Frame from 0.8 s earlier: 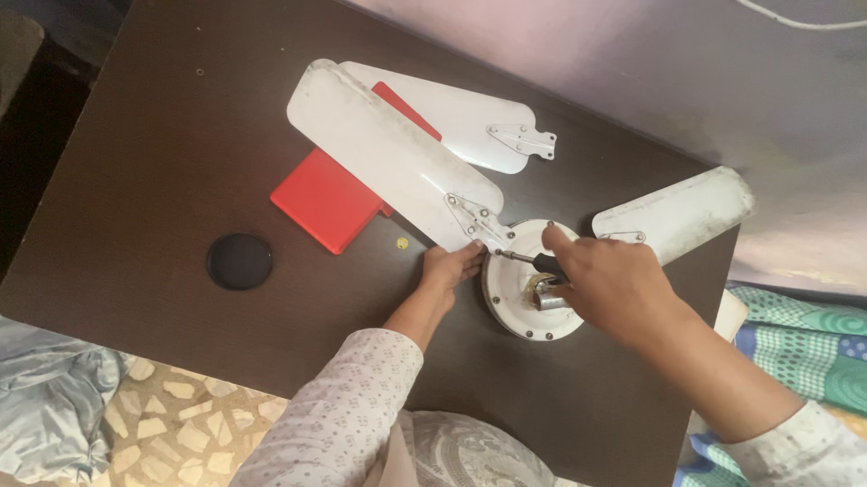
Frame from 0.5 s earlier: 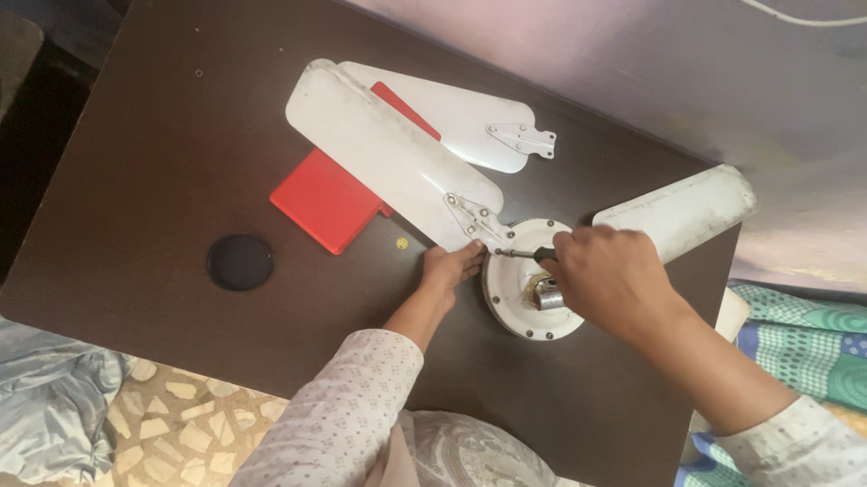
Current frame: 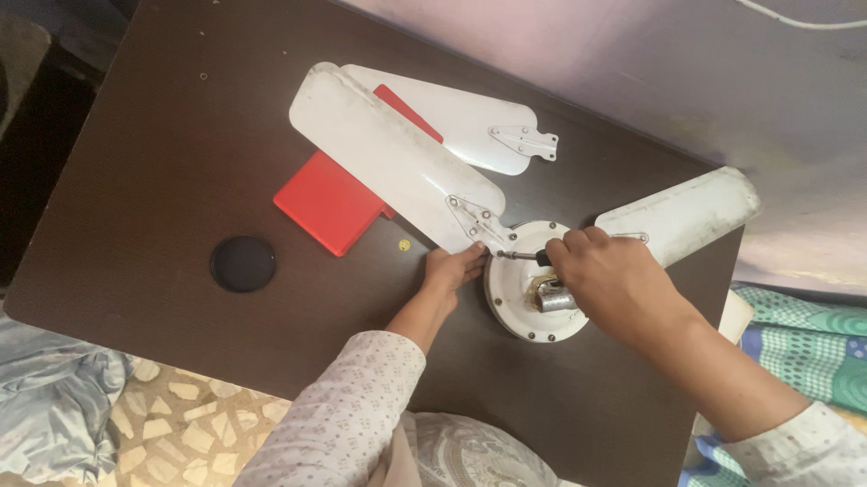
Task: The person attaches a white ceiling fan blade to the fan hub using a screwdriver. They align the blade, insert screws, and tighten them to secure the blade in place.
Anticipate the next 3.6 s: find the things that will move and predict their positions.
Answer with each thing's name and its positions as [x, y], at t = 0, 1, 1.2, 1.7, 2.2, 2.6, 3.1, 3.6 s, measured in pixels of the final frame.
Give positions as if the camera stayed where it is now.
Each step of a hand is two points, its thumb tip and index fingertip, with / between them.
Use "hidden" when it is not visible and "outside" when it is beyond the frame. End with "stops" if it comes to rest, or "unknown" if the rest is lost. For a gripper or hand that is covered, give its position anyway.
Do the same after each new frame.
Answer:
black-handled screwdriver: [540, 257] [561, 241] [559, 243] [556, 241] [557, 245] [552, 240] [556, 232] [550, 232]
right hand: [577, 273]/[567, 258] [597, 261]/[572, 236] [601, 268]/[568, 239] [597, 271]/[565, 242] [559, 267]/[570, 231] [556, 241]/[579, 232] [564, 224]/[581, 222] [553, 204]/[580, 204]

